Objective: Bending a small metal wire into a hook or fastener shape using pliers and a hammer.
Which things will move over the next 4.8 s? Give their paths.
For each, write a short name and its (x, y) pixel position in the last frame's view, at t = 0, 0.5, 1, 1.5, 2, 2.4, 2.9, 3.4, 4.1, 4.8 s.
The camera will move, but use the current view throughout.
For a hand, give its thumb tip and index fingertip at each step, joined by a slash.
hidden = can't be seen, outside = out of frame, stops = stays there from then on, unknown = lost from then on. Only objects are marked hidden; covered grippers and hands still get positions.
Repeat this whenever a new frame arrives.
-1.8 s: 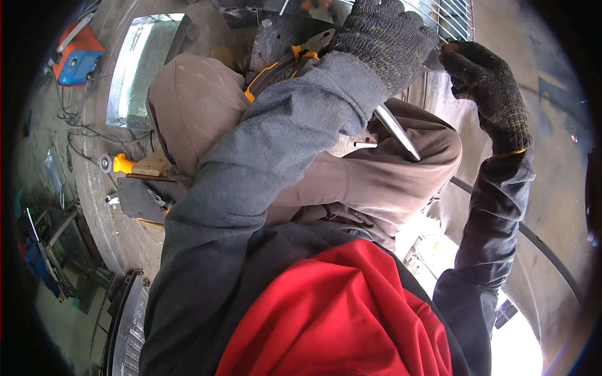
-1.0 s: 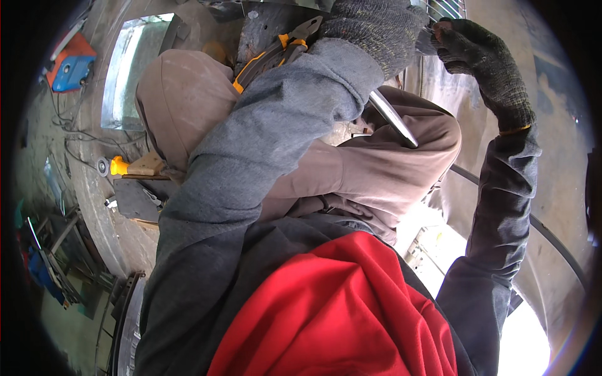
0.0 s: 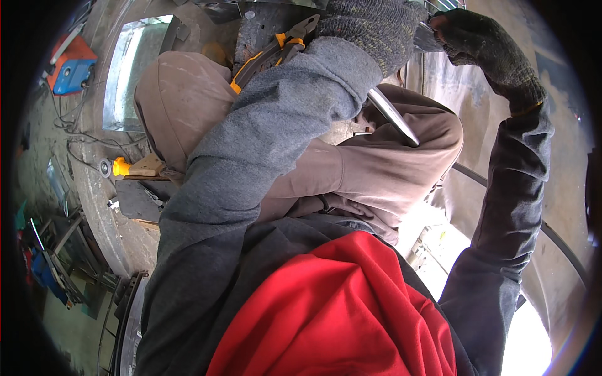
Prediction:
small bent wire hook: hidden hidden hidden hidden (453, 37) (398, 56) (377, 47) (358, 45) (365, 42) (371, 40)
steel wire grill rack: (444, 4) (445, 5) (443, 6) (442, 8) outside outside stops
left hand: (418, 33)/(412, 15) (414, 27)/(410, 13) (416, 27)/(411, 9) (409, 27)/(409, 11) (415, 27)/(414, 12) (399, 50)/(397, 33) (365, 55)/(366, 37) (343, 64)/(334, 52) (359, 62)/(348, 47) (368, 59)/(362, 41)
right hand: (446, 33)/(434, 26) (446, 32)/(433, 20) (435, 40)/(430, 24) (443, 36)/(437, 28) (474, 61)/(463, 42) (406, 74)/(405, 52) (393, 50)/(390, 41) (380, 45)/(370, 32) (386, 38)/(370, 26) (386, 38)/(369, 31)

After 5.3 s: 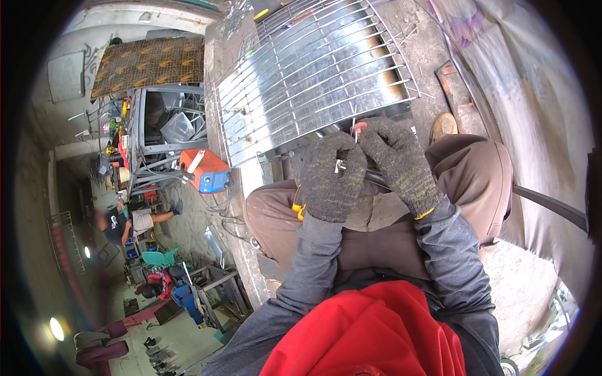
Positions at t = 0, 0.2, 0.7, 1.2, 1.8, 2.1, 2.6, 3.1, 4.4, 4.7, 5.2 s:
small bent wire hook: (357, 136) (358, 137) (355, 131) (352, 126) (354, 125) (355, 124) (354, 125) (353, 125) (346, 129) stops
left hand: (357, 152)/(348, 142) (358, 153)/(351, 142) (345, 144)/(342, 131) (340, 104)/(349, 88) (345, 105)/(355, 88) (347, 104)/(355, 87) (346, 107)/(355, 92) (344, 109)/(353, 93) (340, 106)/(347, 86) stops
right hand: (361, 136)/(355, 132) (360, 136)/(355, 133) (358, 135)/(356, 131) (358, 140)/(359, 129) (359, 137)/(364, 126) (356, 140)/(365, 125) (351, 143)/(359, 129) (347, 144)/(357, 129) (341, 146)/(345, 145) (341, 142)/(348, 138) (340, 146)/(343, 139)

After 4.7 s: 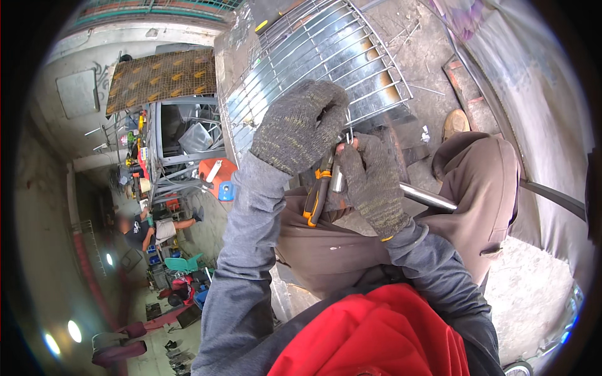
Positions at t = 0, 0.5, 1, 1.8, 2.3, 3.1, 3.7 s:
left hand: (340, 113)/(341, 96) (341, 115)/(342, 97) (335, 106)/(337, 88) (346, 111)/(343, 94) (350, 106)/(342, 96) (349, 109)/(342, 95) (342, 117)/(346, 92)
right hand: (342, 151)/(349, 145) (342, 154)/(346, 146) (350, 151)/(352, 141) (358, 152)/(353, 138) (355, 148)/(359, 137) (353, 150)/(350, 134) (359, 138)/(373, 99)

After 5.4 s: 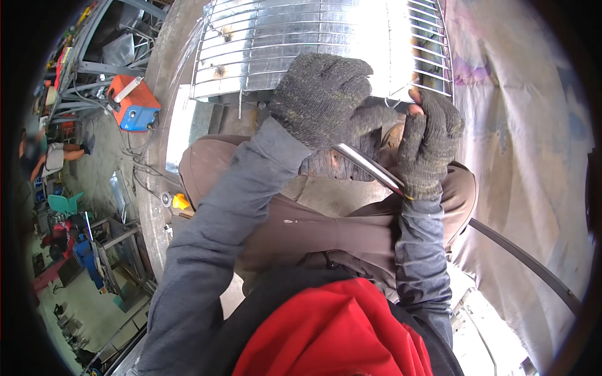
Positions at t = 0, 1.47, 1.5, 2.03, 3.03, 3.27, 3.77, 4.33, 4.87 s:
small bent wire hook: (392, 104) (395, 96) (394, 96) (395, 97) (387, 104) (386, 105) (379, 105) (371, 107) (371, 105)
left hand: (374, 118)/(366, 93) (376, 102)/(383, 90) (376, 102)/(383, 90) (383, 109)/(385, 93) (370, 103)/(380, 89) (367, 105)/(376, 88) (363, 104)/(373, 85) (352, 105)/(379, 88) (353, 102)/(380, 87)
right hand: (413, 108)/(415, 93) (403, 121)/(410, 112) (401, 121)/(408, 111) (397, 132)/(400, 117) (378, 122)/(374, 124) (377, 123)/(374, 118) (369, 121)/(363, 127) (362, 134)/(355, 130) (362, 132)/(353, 127)

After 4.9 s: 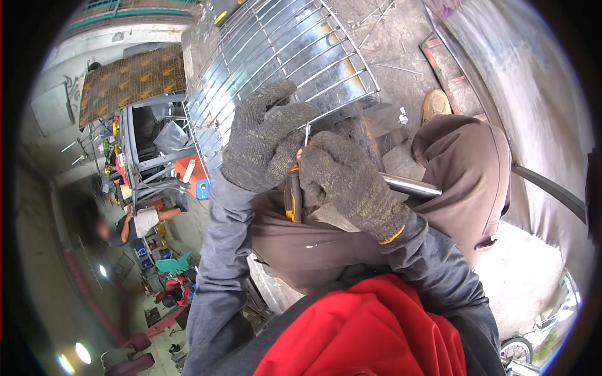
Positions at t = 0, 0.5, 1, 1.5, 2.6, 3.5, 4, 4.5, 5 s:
small bent wire hook: (307, 134) (302, 137) (308, 128) hidden (334, 96) (324, 116) (317, 136) (306, 147) (306, 144)
pliers with black and orange handles: (295, 179) (295, 179) (295, 179) (295, 179) (367, 188) (403, 178) (373, 158) (361, 156) (364, 158)
left hand: (302, 136)/(310, 109) (307, 138)/(314, 110) (316, 130)/(317, 104) (335, 110)/(349, 94) (351, 110)/(348, 82) (321, 117)/(322, 96) (313, 135)/(317, 108) (311, 141)/(316, 111) (310, 141)/(316, 110)
right hand: (305, 167)/(303, 163) (306, 174)/(305, 175) (335, 160)/(338, 155) (323, 230)/(328, 221) (400, 256)/(394, 233) (467, 238)/(438, 217) (459, 202)/(435, 185) (439, 194)/(426, 185) (428, 177)/(407, 174)

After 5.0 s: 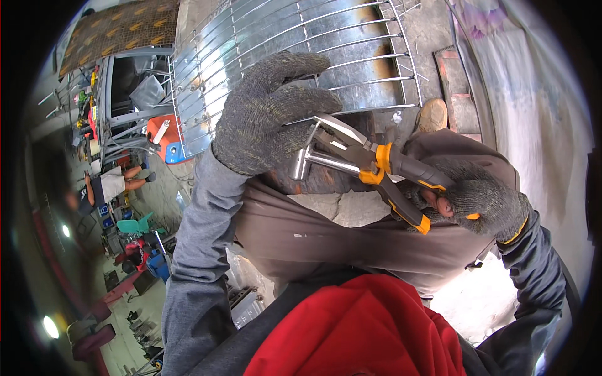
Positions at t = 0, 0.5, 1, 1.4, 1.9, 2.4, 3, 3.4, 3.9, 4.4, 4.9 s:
small bent wire hook: (311, 134) (318, 139) (315, 140) (311, 141) (308, 134) (303, 126) (302, 119) (292, 125) (301, 124) (305, 126) (309, 125)
pliers with black and orange handles: (378, 167) (381, 171) (377, 174) (375, 176) (380, 187) (369, 195) (373, 193) (371, 194) (349, 190) (327, 193) (330, 190)
left hand: (315, 130)/(333, 99) (310, 127)/(333, 99) (307, 124)/(335, 98) (310, 127)/(334, 98) (318, 122)/(330, 95) (316, 144)/(332, 96) (294, 138)/(293, 125) (280, 144)/(277, 133) (292, 147)/(292, 130) (302, 150)/(299, 135) (308, 148)/(303, 133)
right hand: (437, 203)/(413, 191) (422, 213)/(400, 174) (411, 222)/(383, 188) (397, 231)/(371, 190) (404, 244)/(383, 205) (383, 253)/(369, 203) (404, 236)/(394, 190) (402, 236)/(391, 197) (379, 267)/(364, 237) (342, 259)/(326, 243) (328, 225)/(317, 241)

